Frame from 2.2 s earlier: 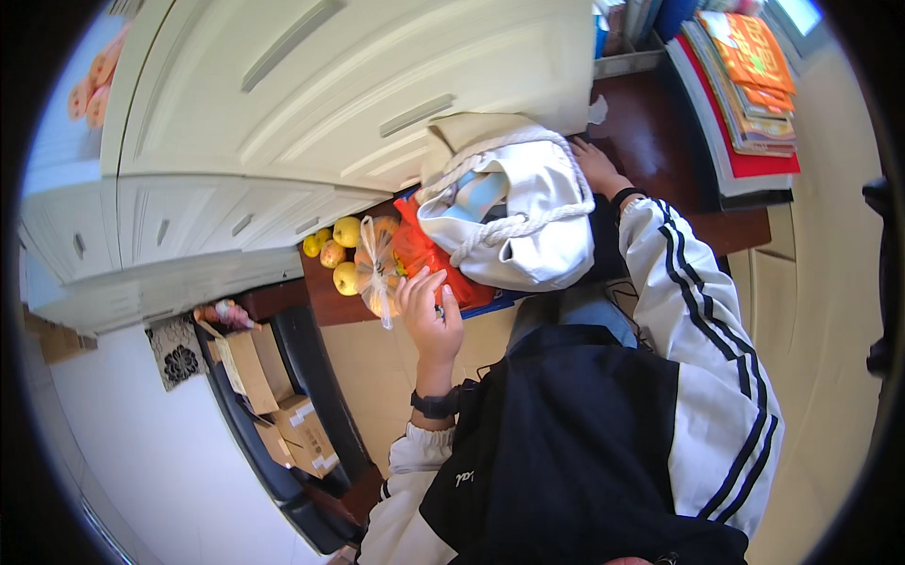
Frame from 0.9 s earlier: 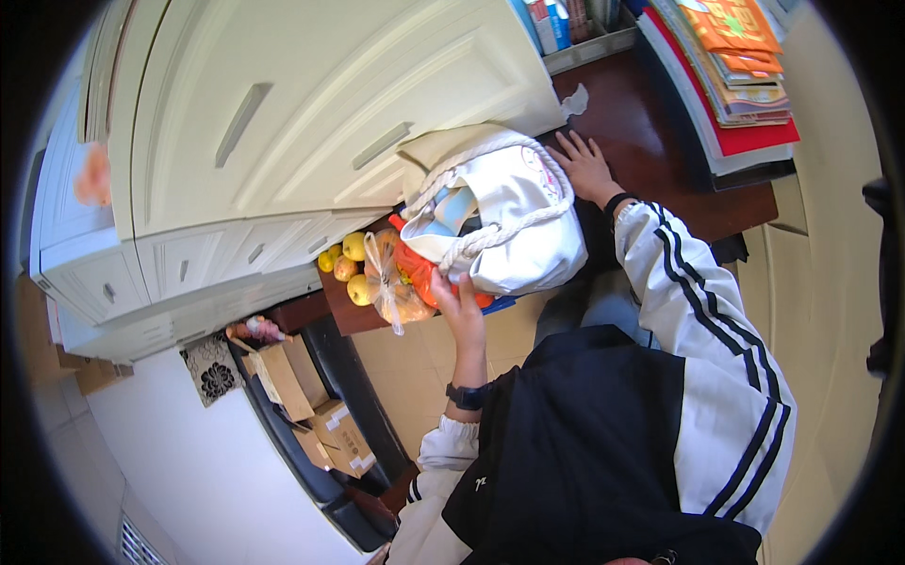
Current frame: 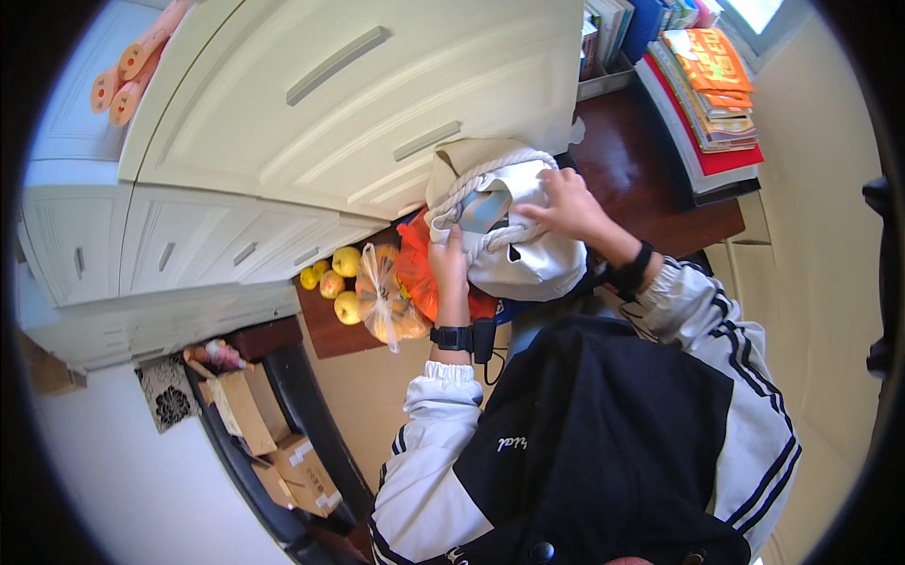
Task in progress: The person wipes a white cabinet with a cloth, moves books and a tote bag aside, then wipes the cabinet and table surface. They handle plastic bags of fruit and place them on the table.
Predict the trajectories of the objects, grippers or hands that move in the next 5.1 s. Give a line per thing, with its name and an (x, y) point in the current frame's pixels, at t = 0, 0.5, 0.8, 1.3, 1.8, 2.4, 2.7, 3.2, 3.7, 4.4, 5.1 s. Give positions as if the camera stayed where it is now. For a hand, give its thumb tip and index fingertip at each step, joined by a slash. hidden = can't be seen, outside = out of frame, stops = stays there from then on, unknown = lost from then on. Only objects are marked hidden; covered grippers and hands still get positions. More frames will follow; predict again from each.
white canvas tote bag with rope handles: (509, 223) (537, 216) (613, 204) (661, 138) (641, 125) (637, 126) (631, 131) stops
dark brown cleaning cloth: hidden hidden hidden hidden hidden hidden (603, 240) (556, 202) (540, 184) (591, 287) (536, 202)
left hand: (453, 225)/(455, 224) (505, 218)/(507, 209) (596, 197)/(599, 190) (660, 112)/(658, 112) (617, 87)/(612, 91) (622, 106)/(598, 110) (530, 246)/(521, 248) (477, 299)/(474, 303) (448, 282)/(448, 286) (490, 263)/(491, 266) (434, 260)/(436, 261)
right hand: (523, 210)/(549, 179) (572, 191)/(568, 178) (670, 193)/(666, 180) (718, 100)/(708, 92) (674, 70)/(669, 67) (686, 84)/(693, 77) (643, 254)/(637, 240) (559, 223)/(561, 196) (524, 198)/(523, 175) (601, 267)/(595, 267) (518, 220)/(528, 187)

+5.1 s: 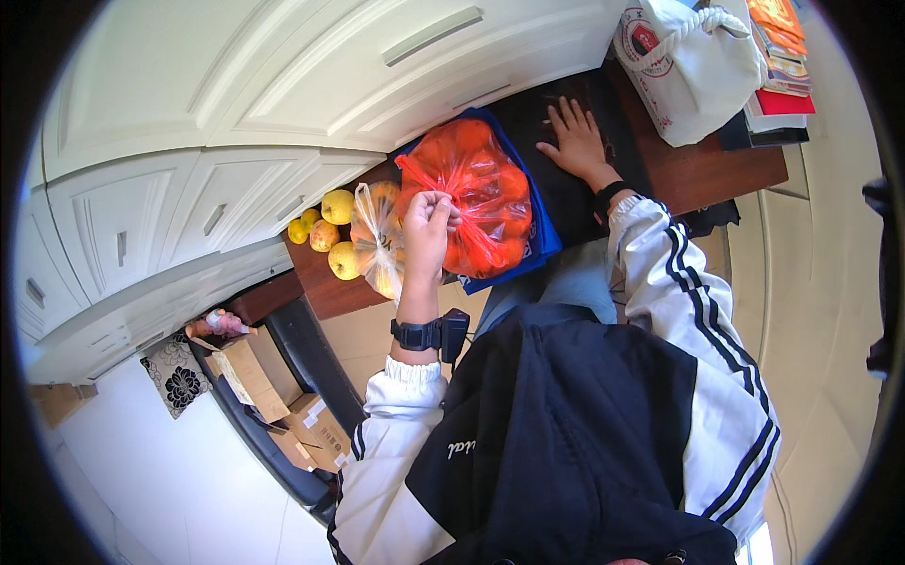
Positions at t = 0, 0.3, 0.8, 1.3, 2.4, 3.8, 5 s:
dark brown cleaning cloth: (563, 124) (576, 199) (581, 155) outside hidden hidden hidden
left hand: (445, 197)/(448, 198) (476, 170)/(481, 173) (559, 170)/(547, 117) (583, 86)/outside unknown
right hand: (541, 145)/(551, 108) (573, 240)/(555, 204) (610, 149)/(582, 115) outside unknown

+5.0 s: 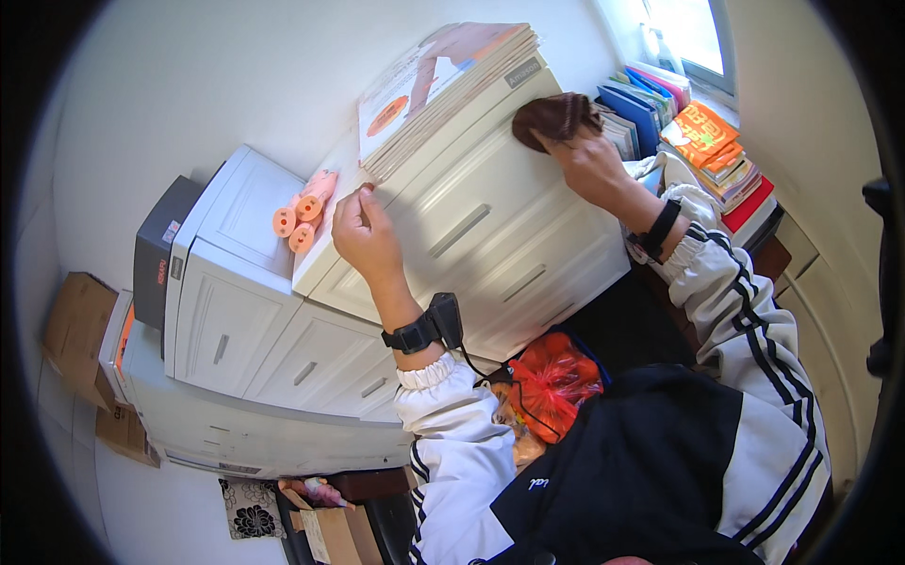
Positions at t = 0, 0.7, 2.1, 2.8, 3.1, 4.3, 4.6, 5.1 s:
dark brown cleaning cloth: (553, 121) (511, 149) (536, 90) (593, 208) (550, 93) (400, 214) (349, 256) (358, 276)
left hand: (364, 191)/(368, 185) (356, 193)/(363, 189) (355, 195)/(362, 191) (358, 191)/(366, 190) (365, 187)/(372, 187) (289, 261)/(302, 256) stops
right hand: (561, 149)/(532, 124) (516, 181)/(504, 171) (529, 116)/(528, 82) (598, 210)/(592, 192) (532, 116)/(539, 72) (404, 244)/(358, 229) (362, 283)/(320, 284) (377, 303)/(345, 307)

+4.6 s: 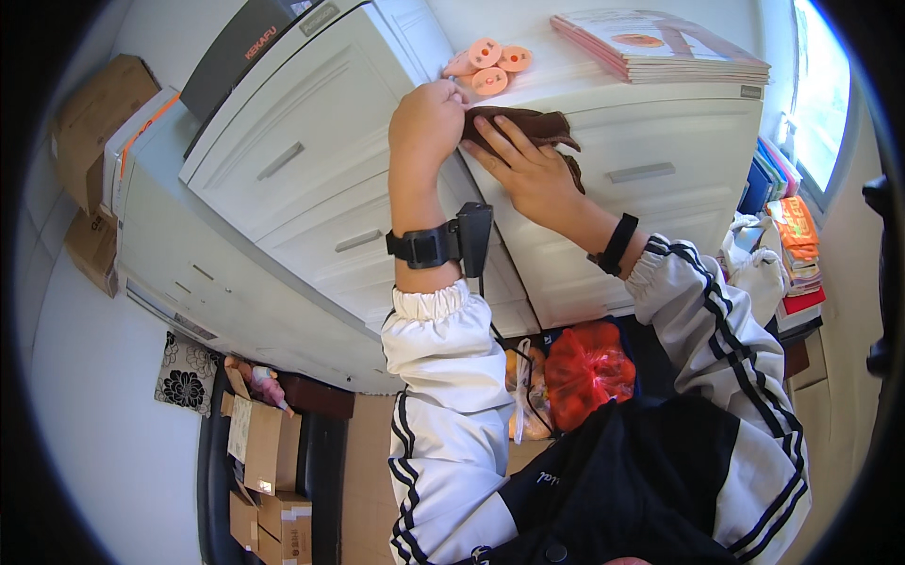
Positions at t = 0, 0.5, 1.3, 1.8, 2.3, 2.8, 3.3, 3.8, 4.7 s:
dark brown cleaning cloth: (520, 133) (502, 161) (702, 139) (617, 145) (522, 166) (543, 230) (532, 231) (673, 205) (721, 206)
left hand: (452, 95)/(458, 102) (454, 98)/(460, 104) (489, 114)/(478, 108) (496, 112)/(487, 101) (498, 108)/(490, 98) (497, 107)/(487, 100) (491, 108)/(483, 101) (483, 102)/(474, 107) (542, 93)/(541, 87)
right hand: (511, 168)/(471, 141) (504, 199)/(468, 185) (709, 159)/(703, 129) (607, 168)/(586, 138) (528, 195)/(493, 172) (543, 262)/(519, 252) (546, 258)/(517, 254) (675, 232)/(651, 222) (710, 221)/(703, 196)

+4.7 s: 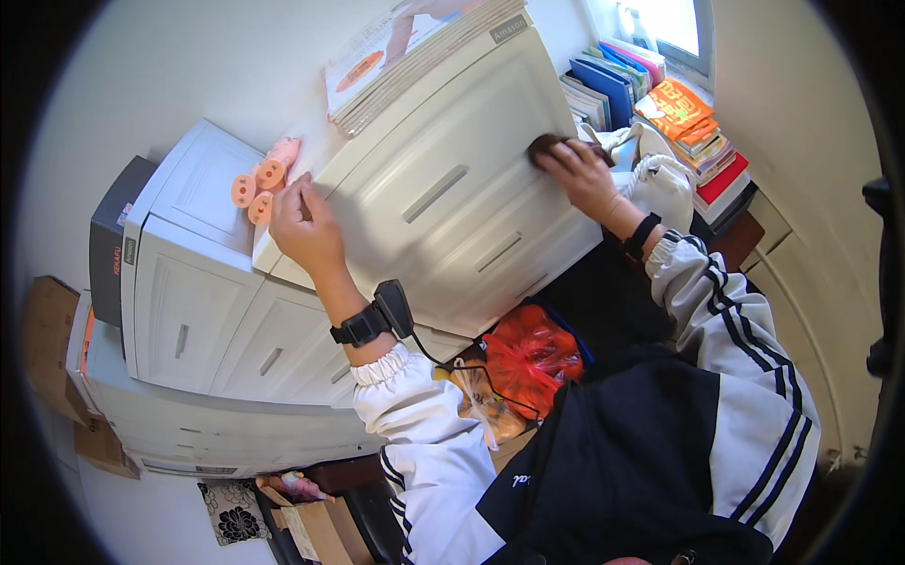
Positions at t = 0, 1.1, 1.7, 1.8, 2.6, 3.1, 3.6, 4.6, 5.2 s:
dark brown cleaning cloth: (563, 153) (584, 155) (477, 157) (474, 161) (428, 201) (497, 157) (475, 211) (509, 284) (568, 170)
left hand: (306, 185)/(307, 176) (297, 186)/(304, 178) (311, 182)/(313, 175) (313, 181)/(314, 175) (316, 182)/(316, 172) (315, 181)/(316, 173) (313, 182)/(317, 175) (308, 180)/(310, 172) (419, 269)/(390, 251)
right hand: (560, 173)/(536, 156) (584, 167)/(567, 140) (485, 178)/(458, 159) (471, 183)/(449, 171) (412, 229)/(407, 224) (481, 164)/(473, 156) (481, 181)/(473, 168) (499, 250)/(494, 254) (573, 150)/(583, 142)

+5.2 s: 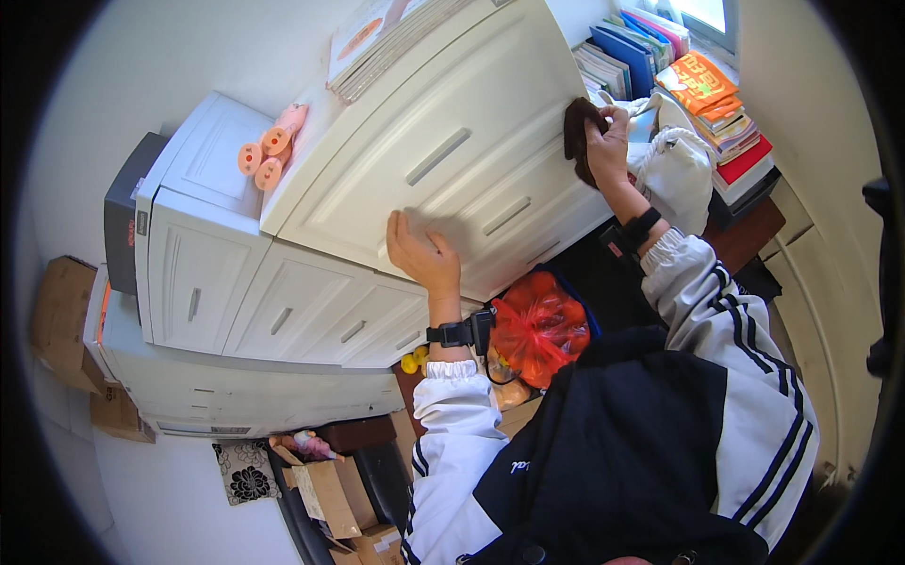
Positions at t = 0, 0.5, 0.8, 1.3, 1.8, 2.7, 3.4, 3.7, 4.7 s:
dark brown cleaning cloth: (583, 137) (577, 132) (568, 155) (525, 186) (587, 145) (556, 145) (468, 223) (498, 198) (576, 124)
left hand: (428, 231)/(398, 213) (451, 231)/(388, 218) (453, 237)/(388, 219) (453, 238)/(388, 219) (449, 238)/(388, 218) (415, 258)/(394, 217) (414, 258)/(400, 215) (413, 261)/(395, 217) (449, 241)/(426, 205)
right hand: (588, 117)/(599, 109) (564, 138)/(582, 117) (550, 164)/(550, 145) (508, 216)/(492, 208) (593, 144)/(587, 123) (543, 160)/(556, 132) (452, 255)/(434, 248) (489, 223)/(467, 218) (585, 133)/(579, 106)

